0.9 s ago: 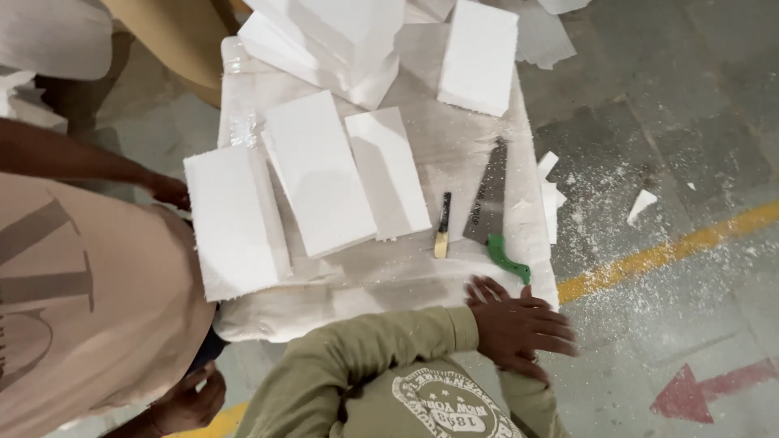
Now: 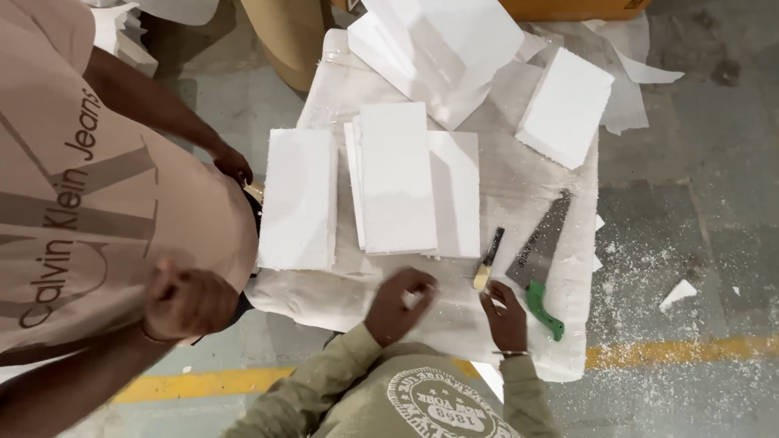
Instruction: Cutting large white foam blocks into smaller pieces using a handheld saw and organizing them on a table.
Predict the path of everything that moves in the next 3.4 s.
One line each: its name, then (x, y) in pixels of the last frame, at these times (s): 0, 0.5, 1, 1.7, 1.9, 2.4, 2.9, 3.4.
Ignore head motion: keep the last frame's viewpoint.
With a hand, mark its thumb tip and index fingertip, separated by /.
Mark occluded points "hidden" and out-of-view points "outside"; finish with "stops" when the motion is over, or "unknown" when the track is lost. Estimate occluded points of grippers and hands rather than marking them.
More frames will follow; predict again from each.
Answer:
white rectangular foam block: (397, 176) (396, 180) (455, 178) (462, 188) (458, 211) (463, 222) (440, 208) (390, 178)
left hand: (433, 295)/(432, 282) (389, 248)/(364, 224) (441, 279)/(421, 232) (480, 285)/(473, 214) (468, 230)/(453, 167) (434, 210)/(415, 164) (416, 254)/(391, 214) (370, 229)/(352, 205)
right hand: (482, 297)/(492, 282) (442, 241)/(440, 228) (475, 244)/(460, 233) (487, 256)/(463, 239) (478, 278)/(446, 282) (475, 283)/(456, 276) (466, 262)/(473, 247) (526, 309)/(554, 298)

